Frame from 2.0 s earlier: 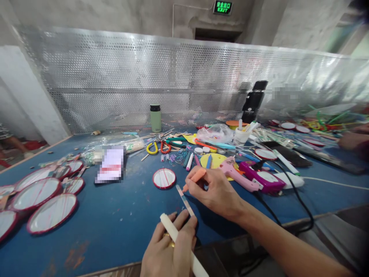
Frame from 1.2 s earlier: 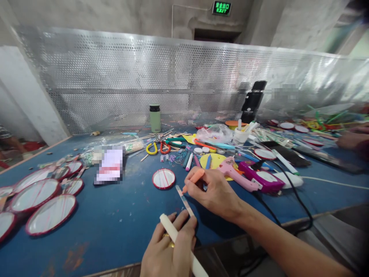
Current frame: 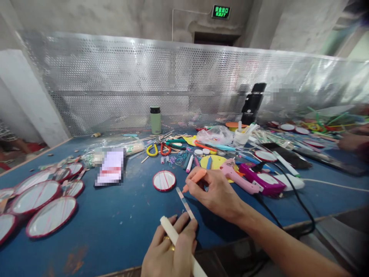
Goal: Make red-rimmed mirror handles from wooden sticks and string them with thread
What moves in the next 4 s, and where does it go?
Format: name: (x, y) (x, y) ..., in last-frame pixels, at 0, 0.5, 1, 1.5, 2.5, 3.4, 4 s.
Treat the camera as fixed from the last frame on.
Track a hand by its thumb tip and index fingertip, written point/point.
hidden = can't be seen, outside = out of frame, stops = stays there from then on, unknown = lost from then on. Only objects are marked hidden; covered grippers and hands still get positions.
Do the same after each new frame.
left hand: (190, 236)/(195, 219) (186, 233)/(195, 217) (183, 229)/(193, 219) (181, 230)/(193, 220) (188, 235)/(196, 219) (181, 232)/(195, 217) (183, 231)/(194, 219)

